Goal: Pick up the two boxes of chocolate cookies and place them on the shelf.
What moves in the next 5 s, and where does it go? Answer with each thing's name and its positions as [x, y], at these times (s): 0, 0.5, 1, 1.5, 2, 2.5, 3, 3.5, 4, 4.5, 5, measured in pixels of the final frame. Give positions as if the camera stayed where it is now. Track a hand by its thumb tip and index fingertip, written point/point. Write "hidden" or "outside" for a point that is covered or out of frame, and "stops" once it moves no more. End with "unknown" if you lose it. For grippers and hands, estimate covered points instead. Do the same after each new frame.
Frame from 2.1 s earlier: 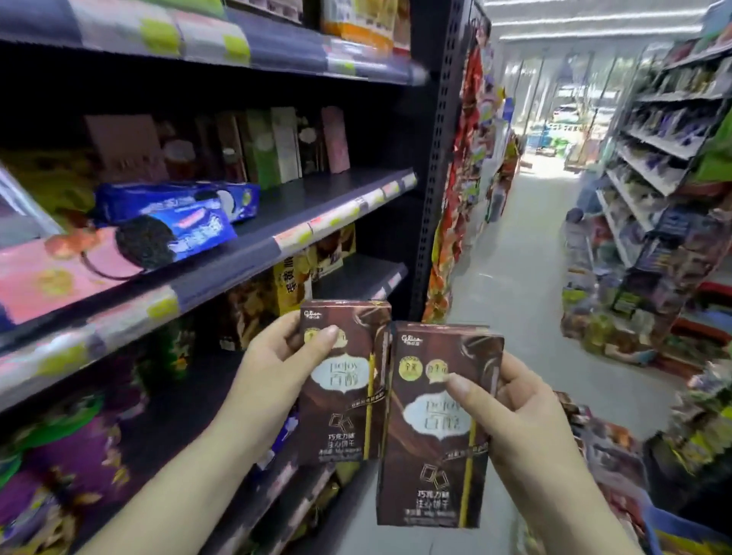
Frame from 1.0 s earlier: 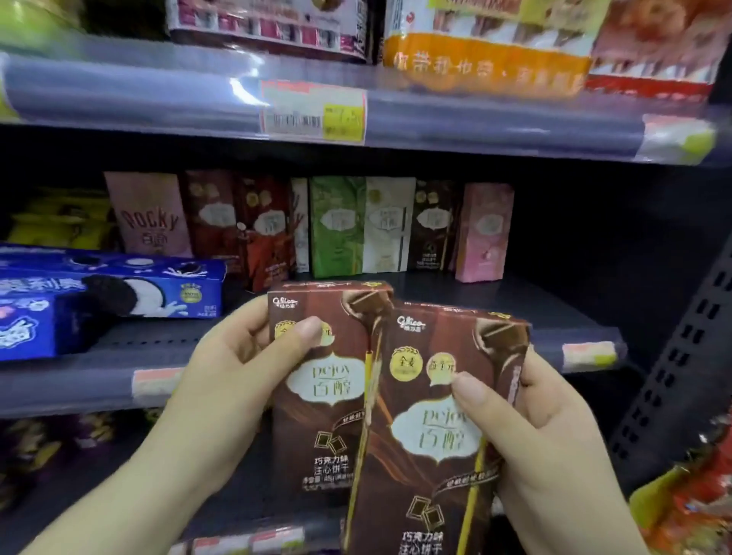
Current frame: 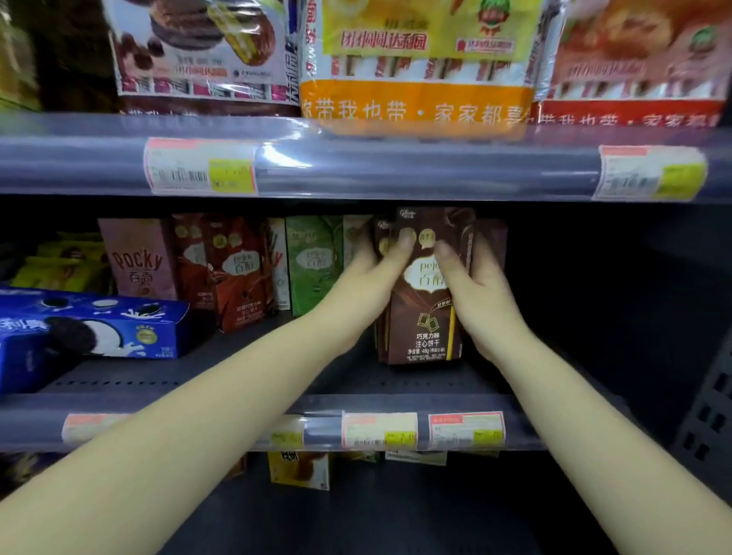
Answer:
brown Pejoy chocolate cookie box: [428, 286] [433, 303] [419, 304] [424, 290] [421, 271] [423, 272] [422, 271] [420, 270] [424, 269] [427, 272] [430, 273]
left hand: [415, 228]/[399, 223] [405, 306]/[396, 226] [391, 303]/[372, 232] [395, 291]/[389, 250] [400, 277]/[396, 238] [395, 294]/[406, 246] [389, 297]/[407, 243] [391, 294]/[405, 246] [388, 299]/[409, 244] [389, 302]/[398, 254] [404, 317]/[405, 276]
right hand: [435, 244]/[435, 228] [438, 313]/[445, 258] [426, 315]/[448, 275] [443, 311]/[450, 276] [435, 284]/[438, 263] [438, 295]/[444, 273] [443, 291]/[443, 260] [438, 294]/[438, 263] [445, 291]/[441, 272] [442, 287]/[443, 266] [438, 297]/[438, 275]

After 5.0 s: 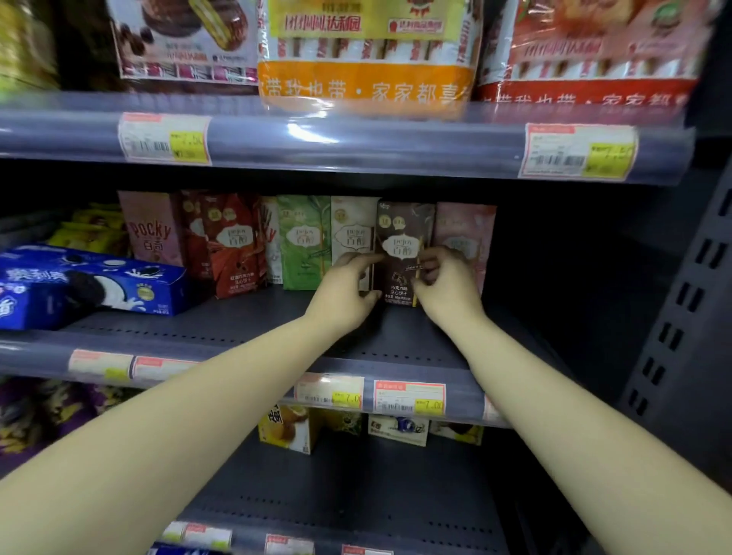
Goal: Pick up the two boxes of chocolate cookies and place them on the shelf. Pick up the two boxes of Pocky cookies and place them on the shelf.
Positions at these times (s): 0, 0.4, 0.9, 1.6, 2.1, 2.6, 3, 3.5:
left hand: [377, 294]/[382, 255] [385, 295]/[385, 250] [321, 277]/[322, 243] outside unknown
right hand: [414, 279]/[417, 257] [418, 290]/[418, 259] [332, 277]/[334, 249] outside outside outside outside outside

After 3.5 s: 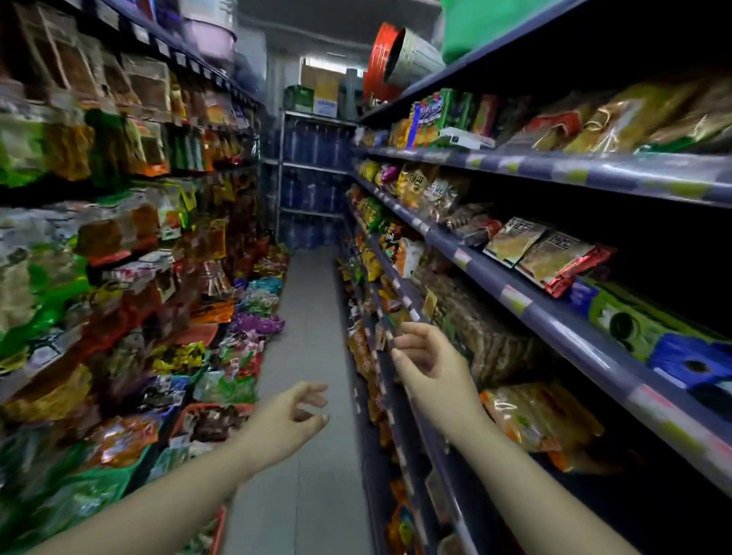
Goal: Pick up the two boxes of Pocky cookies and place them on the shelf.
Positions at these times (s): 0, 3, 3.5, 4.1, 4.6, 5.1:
white Pocky box: hidden hidden [409, 199] [364, 279] [488, 486] hidden
white Pocky box: hidden hidden [388, 203] [319, 295] [397, 520] hidden

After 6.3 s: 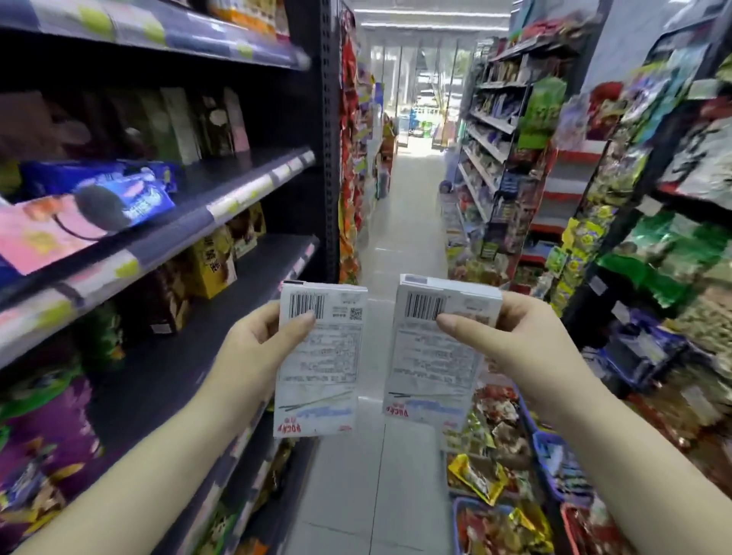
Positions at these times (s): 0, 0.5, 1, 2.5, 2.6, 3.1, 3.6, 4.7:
white Pocky box: [319, 360] [342, 199] [293, 127] [280, 150] [284, 147] [282, 149] [275, 154] [245, 126]
white Pocky box: [440, 351] [414, 191] [342, 131] [287, 147] [288, 146] [291, 144] [287, 144] [259, 125]
left hand: [311, 318]/[322, 306] [333, 173]/[335, 169] [287, 108]/[283, 106] [293, 163]/[277, 150] [302, 161]/[278, 150] [287, 149]/[280, 155] [285, 166]/[263, 140] [248, 129]/[226, 103]
right hand: [442, 322]/[437, 302] [417, 172]/[406, 167] [341, 121]/[337, 112] [298, 164]/[287, 146] [299, 163]/[287, 146] [297, 140]/[287, 147] [291, 153]/[280, 133] [272, 130]/[255, 109]

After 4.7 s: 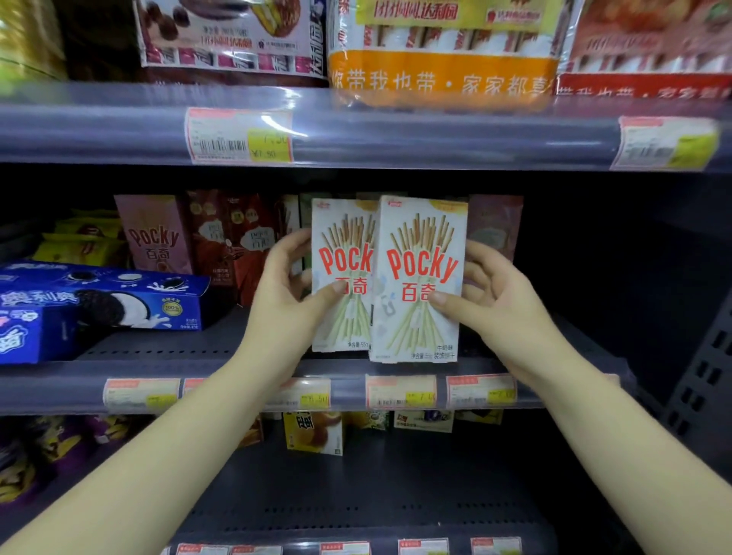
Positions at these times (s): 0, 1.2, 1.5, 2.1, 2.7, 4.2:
white Pocky box: [344, 276] [347, 257] hidden hidden hidden hidden
white Pocky box: [417, 279] [381, 257] [373, 253] [377, 248] [377, 247] [378, 238]
left hand: [344, 284]/[318, 230] [359, 261]/[347, 225] [351, 257]/[345, 228] [366, 274]/[352, 221] [360, 276]/[346, 248] [253, 285]/[245, 275]
right hand: [432, 299]/[448, 244] [385, 267]/[396, 242] [390, 268]/[400, 228] [403, 274]/[409, 257] [410, 282]/[400, 270] [328, 269]/[322, 267]

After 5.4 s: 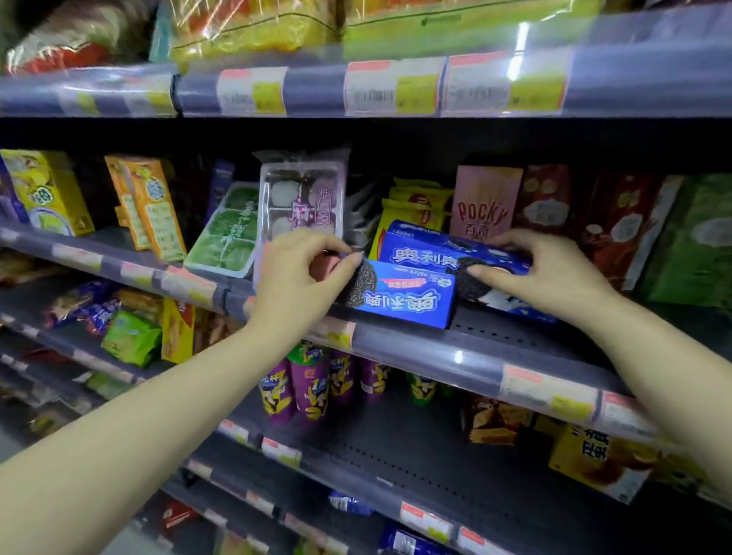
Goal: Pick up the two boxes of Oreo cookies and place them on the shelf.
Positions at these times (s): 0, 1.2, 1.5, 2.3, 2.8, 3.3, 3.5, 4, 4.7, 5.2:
pink and blue Oreo box: [360, 286] [318, 326] [224, 408] outside outside outside outside outside outside outside
blue Oreo box: [469, 270] [444, 248] [368, 261] outside outside outside outside outside outside outside
left hand: [356, 255]/[350, 253] [332, 341]/[311, 295] [238, 435]/[204, 383] outside outside outside outside outside outside outside
right hand: [468, 270]/[481, 249] [469, 267]/[479, 228] [396, 294]/[408, 231] outside outside outside outside outside outside outside

